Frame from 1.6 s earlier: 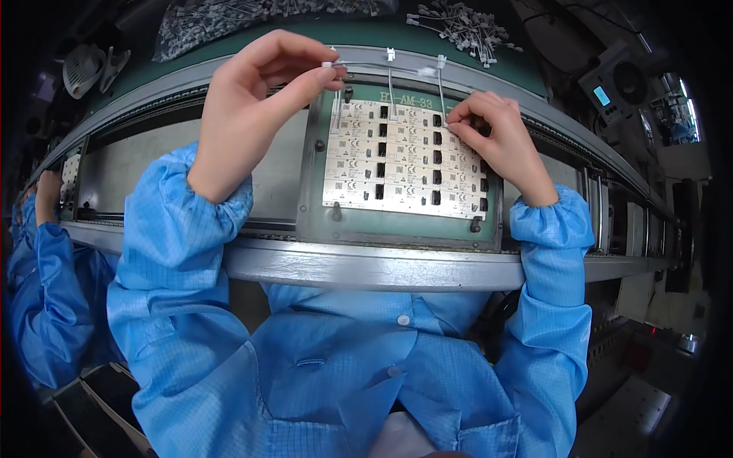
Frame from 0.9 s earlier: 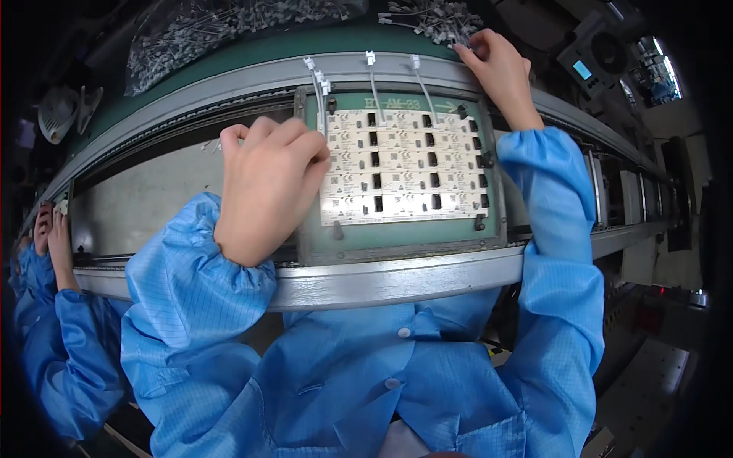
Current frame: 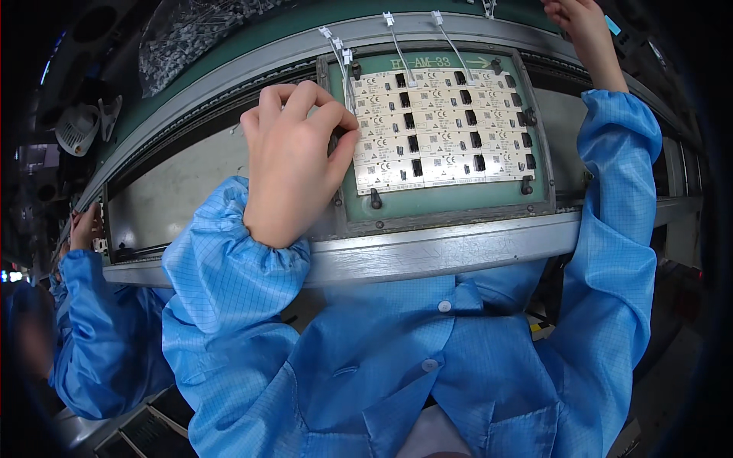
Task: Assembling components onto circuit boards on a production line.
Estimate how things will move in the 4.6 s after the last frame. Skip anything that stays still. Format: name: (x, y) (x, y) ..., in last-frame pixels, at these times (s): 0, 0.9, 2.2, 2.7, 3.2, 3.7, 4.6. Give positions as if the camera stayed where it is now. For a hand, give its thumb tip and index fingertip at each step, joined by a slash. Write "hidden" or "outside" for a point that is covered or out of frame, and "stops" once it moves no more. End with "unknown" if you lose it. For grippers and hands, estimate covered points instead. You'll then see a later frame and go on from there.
white connector cable: (349, 89) (337, 86) (336, 49) stops
white connector cable: hidden hidden (398, 2) (399, 57) (400, 60) (404, 59) hidden
left hand: (345, 136)/(346, 128) (345, 160)/(347, 140) (394, 28)/(387, 12) (407, 102)/(405, 99) (403, 102)/(402, 99) (396, 109)/(402, 100) (479, 20)/outside
right hand: outside outside (481, 97)/(485, 92) (488, 44)/(483, 36) (467, 9)/(469, 5) (481, 4)/(482, 6) outside

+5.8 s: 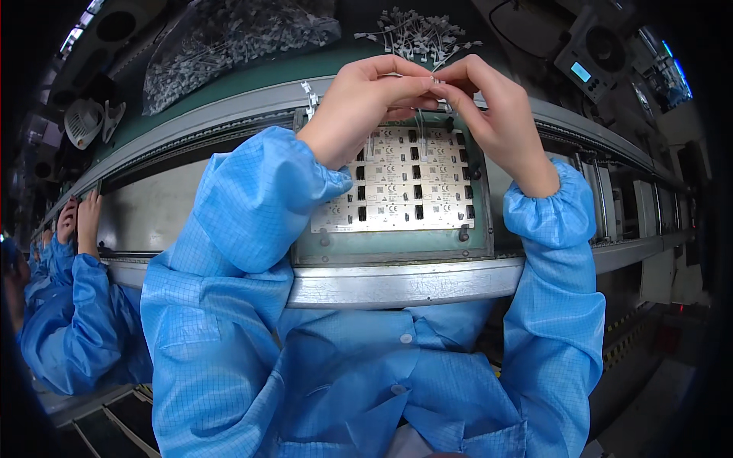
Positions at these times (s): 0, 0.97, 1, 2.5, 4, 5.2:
white connector cable: hidden (316, 157) (316, 158) (328, 167) stops
white connector cable: hidden (449, 82) (442, 82) (366, 151) (375, 145) (379, 148)
left hand: (425, 77)/(430, 78) (307, 199)/(311, 193) (306, 200)/(311, 193) (408, 80)/(417, 79) (433, 24)/(435, 29) (316, 148)/(329, 136)
right hand: (439, 88)/(439, 78) (465, 108)/(463, 97) (466, 110)/(461, 98) (393, 185)/(390, 182) (402, 185)/(400, 182) (459, 103)/(437, 106)

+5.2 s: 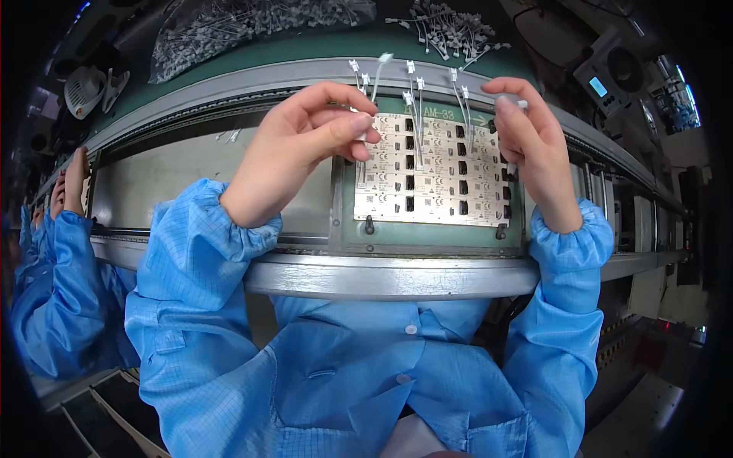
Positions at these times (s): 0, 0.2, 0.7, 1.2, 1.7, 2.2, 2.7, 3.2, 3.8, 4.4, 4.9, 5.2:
white connector cable: (376, 89) (376, 114) (349, 113) (371, 164) (372, 168) (362, 170) stops
white connector cable: (515, 128) (512, 154) (525, 144) (508, 104) (500, 107) (486, 105) (470, 132) (470, 139) stops
white connector cable: hidden hidden hidden hidden hidden hidden hidden hidden hidden (436, 135) (427, 140) (416, 138)
left hand: (361, 118)/(372, 109) (365, 131)/(376, 123) (323, 150)/(344, 127) (339, 219)/(354, 202) (344, 223)/(358, 212) (316, 179)/(328, 160) (340, 93)/(350, 82) (414, 49)/(414, 46) (416, 28)/(429, 25) (419, 178)/(425, 168) (420, 192)/(425, 187) (403, 192)/(415, 185)
right hand: (504, 97)/(480, 97) (514, 98)/(488, 106) (534, 98)/(519, 91) (541, 107)/(540, 90) (546, 112)/(542, 94) (523, 138)/(514, 127) (485, 173)/(487, 167) (478, 177)/(481, 174) (483, 178)/(485, 173) (492, 70)/(486, 55) (488, 65)/(485, 61) (523, 57)/(522, 55)

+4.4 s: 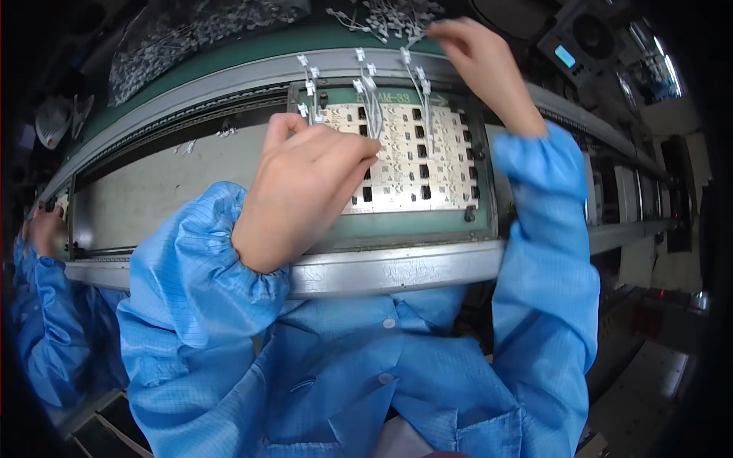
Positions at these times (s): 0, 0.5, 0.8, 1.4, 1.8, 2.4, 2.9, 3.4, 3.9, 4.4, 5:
white connector cable: (376, 118) (373, 125) (361, 124) (365, 141) stops
white connector cable: hidden hidden hidden (465, 79) (468, 75) (429, 86) (425, 121) (417, 136) stops
white connector cable: hidden hidden hidden hidden (353, 37) (363, 118) (359, 102) (355, 118) (364, 125) (373, 137) (380, 141)
left hand: (365, 166)/(369, 155) (373, 180)/(377, 174) (354, 182)/(365, 173) (360, 40)/(360, 33) (341, 32)/(335, 24) (312, 121)/(331, 97) (296, 125)/(310, 107) (330, 145)/(338, 132) (338, 170)/(352, 160) (340, 190)/(355, 183) (372, 211)/(378, 208)
right hand: (443, 43)/(435, 29) (437, 39)/(433, 34) (473, 25)/(473, 23) (486, 96)/(465, 92) (466, 118)/(458, 109) (459, 134)/(457, 119) (469, 151)/(461, 144) (452, 180)/(446, 173) (465, 175)/(452, 166) (468, 193)/(445, 180) (404, 52)/(400, 44)

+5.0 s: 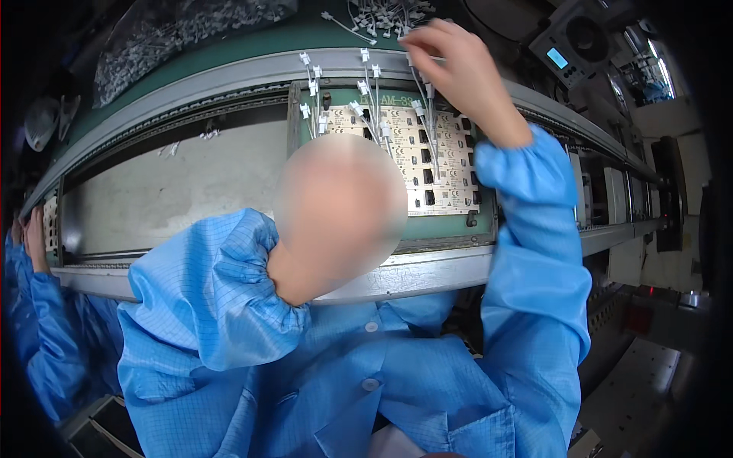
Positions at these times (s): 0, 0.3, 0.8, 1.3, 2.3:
left hand: (376, 213)/(384, 210) (367, 206)/(374, 199) (366, 211)/(373, 197) (367, 231)/(381, 210) (359, 161)/(360, 152)
right hand: (413, 50)/(409, 41) (370, 34)/(377, 32) (362, 32)/(370, 29) (360, 41)/(364, 39) (502, 73)/(492, 60)

